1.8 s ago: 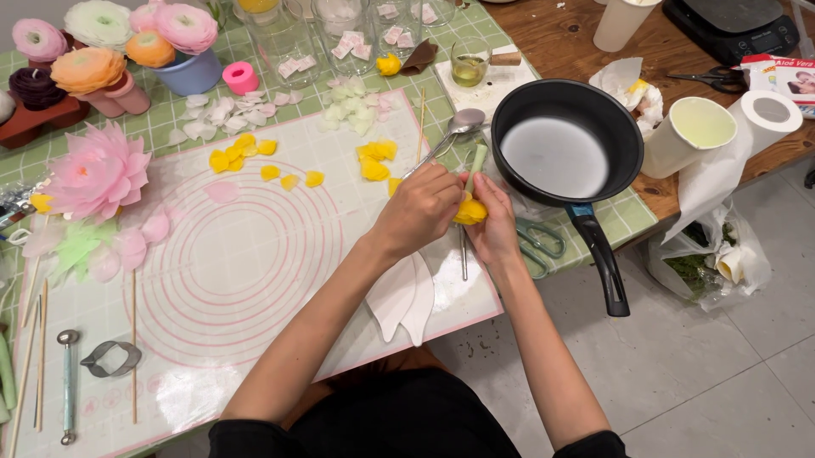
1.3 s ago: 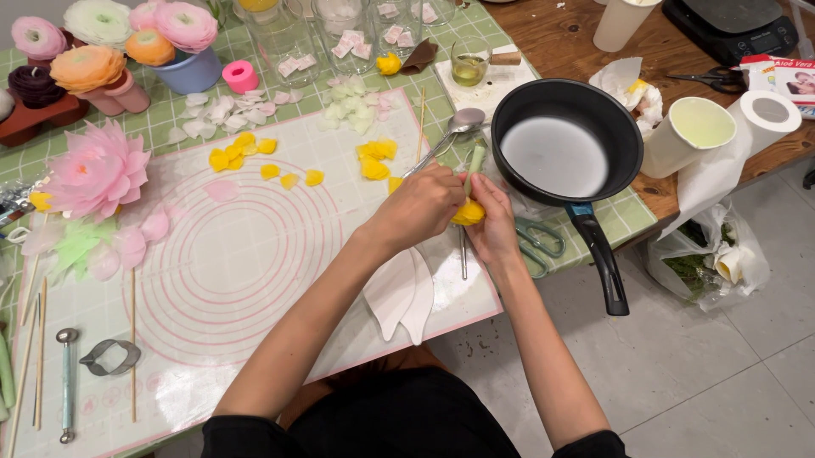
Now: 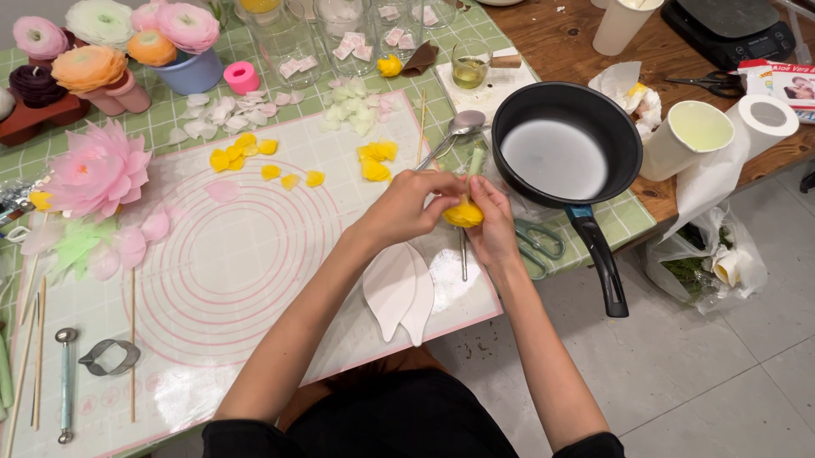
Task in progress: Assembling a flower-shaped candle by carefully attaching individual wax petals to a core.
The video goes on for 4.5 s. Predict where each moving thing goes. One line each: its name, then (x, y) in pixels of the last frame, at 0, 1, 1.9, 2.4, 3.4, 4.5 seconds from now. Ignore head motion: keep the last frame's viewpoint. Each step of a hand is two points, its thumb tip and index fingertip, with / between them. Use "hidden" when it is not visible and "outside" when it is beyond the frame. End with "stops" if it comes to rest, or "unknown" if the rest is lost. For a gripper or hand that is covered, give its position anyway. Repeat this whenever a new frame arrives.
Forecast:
left hand: (451, 205)/(461, 196) (450, 193)/(458, 183) (461, 211)/(467, 169) (456, 211)/(460, 178) (458, 215)/(460, 189) (455, 221)/(462, 209)
right hand: (478, 180)/(460, 180) (480, 180)/(462, 182) (470, 187)/(458, 188) (470, 188)/(446, 190) (470, 192)/(448, 194) (488, 181)/(469, 181)

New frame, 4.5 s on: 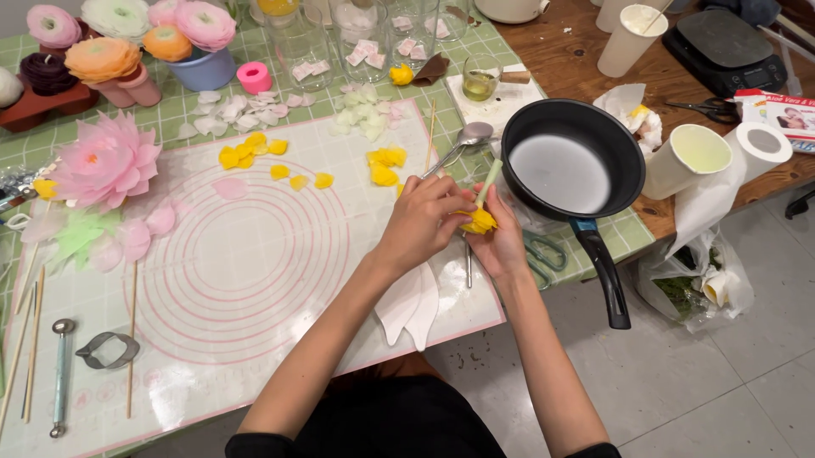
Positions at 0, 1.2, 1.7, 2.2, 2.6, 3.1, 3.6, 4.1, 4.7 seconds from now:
yellow flower candle with green stem: (479, 220) (464, 220) (475, 219) (470, 221) (468, 223) (461, 218) (454, 212) (471, 220) (472, 222)
yellow wax petal: (323, 181) (323, 181) (323, 181) (329, 178) (493, 151) (502, 151) (511, 151) (522, 150) (474, 205)
left hand: (465, 224)/(473, 213) (450, 168)/(428, 181) (307, 158)/(308, 143) (325, 185)/(335, 179) (489, 148)/(495, 138) (549, 157)/(554, 155) (539, 169)/(548, 166) (510, 145)/(508, 140) (458, 204)/(463, 198)
right hand: (497, 188)/(478, 187) (484, 192)/(466, 195) (497, 192)/(479, 194) (491, 193)/(472, 196) (488, 194)/(470, 197) (479, 202)/(460, 197) (488, 197)/(468, 194) (493, 193)/(472, 191) (492, 191)/(472, 190)

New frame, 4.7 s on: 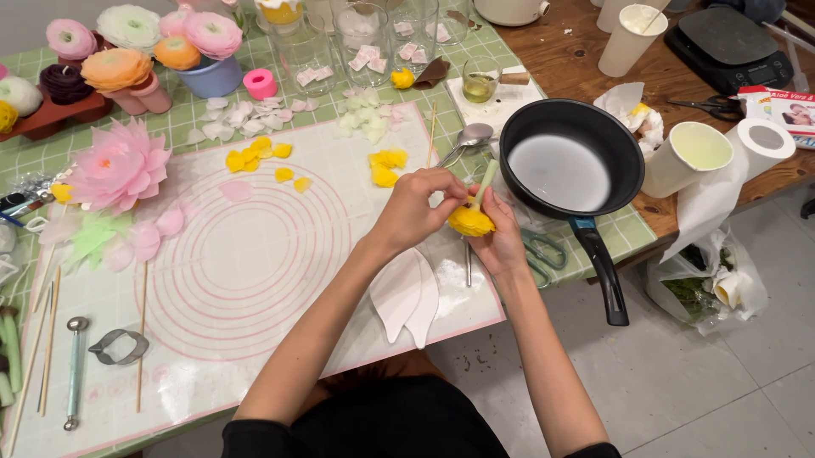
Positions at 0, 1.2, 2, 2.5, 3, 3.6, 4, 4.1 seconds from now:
left hand: (455, 202)/(460, 196) (453, 219)/(463, 213) (457, 213)/(457, 211) (458, 217)/(443, 212) stops
right hand: (490, 189)/(470, 189) (489, 192)/(469, 193) (487, 197)/(465, 198) (482, 199)/(460, 199) stops

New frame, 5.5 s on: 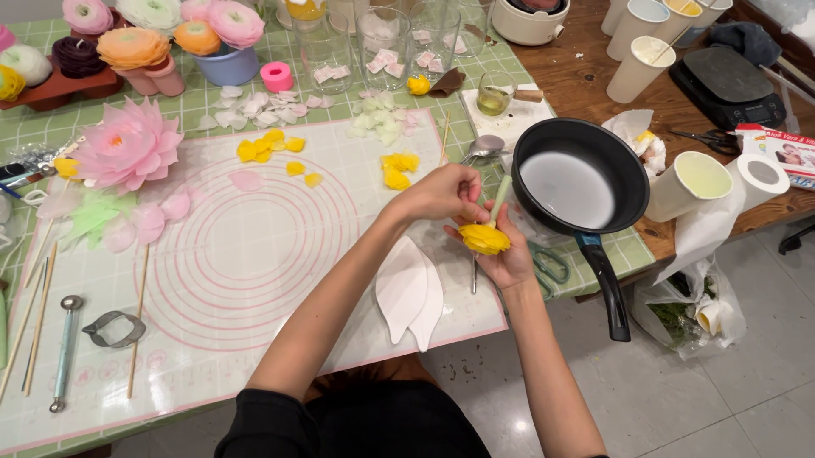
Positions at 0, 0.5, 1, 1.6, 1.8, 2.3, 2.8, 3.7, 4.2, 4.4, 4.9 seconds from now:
yellow flower candle with green stem: (485, 237) (486, 238) (483, 235) (484, 209) (481, 200) (491, 181) (504, 190) (557, 174) (555, 184) (556, 192) (554, 200)
left hand: (484, 219)/(467, 203) (481, 222)/(472, 203) (462, 172)/(469, 167) (415, 174)/(421, 176) (401, 166)/(404, 177) (401, 163)/(402, 195) (438, 199)/(441, 198) (505, 181)/(506, 170) (533, 188)/(531, 164) (532, 201)/(537, 168) (530, 223)/(536, 177)
right hand: (507, 204)/(485, 204) (510, 205)/(487, 204) (508, 204)/(491, 204) (474, 195)/(480, 181) (486, 193)/(497, 182) (516, 178)/(501, 163) (512, 200)/(499, 184) (561, 210)/(548, 196) (552, 217)/(540, 200) (554, 221)/(545, 206) (553, 228)/(537, 210)

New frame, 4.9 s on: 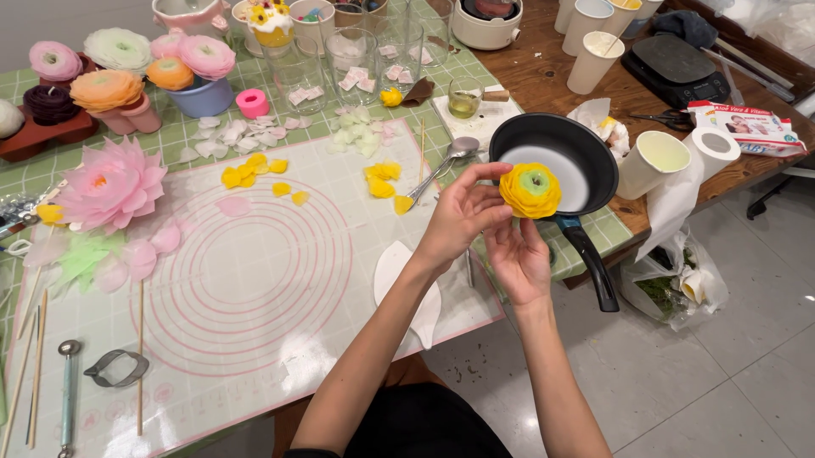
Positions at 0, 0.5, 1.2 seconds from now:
yellow flower candle with green stem: (530, 191) (522, 196) (514, 198)
left hand: (510, 212)/(510, 169) (493, 200)/(499, 174) (479, 192)/(490, 176)

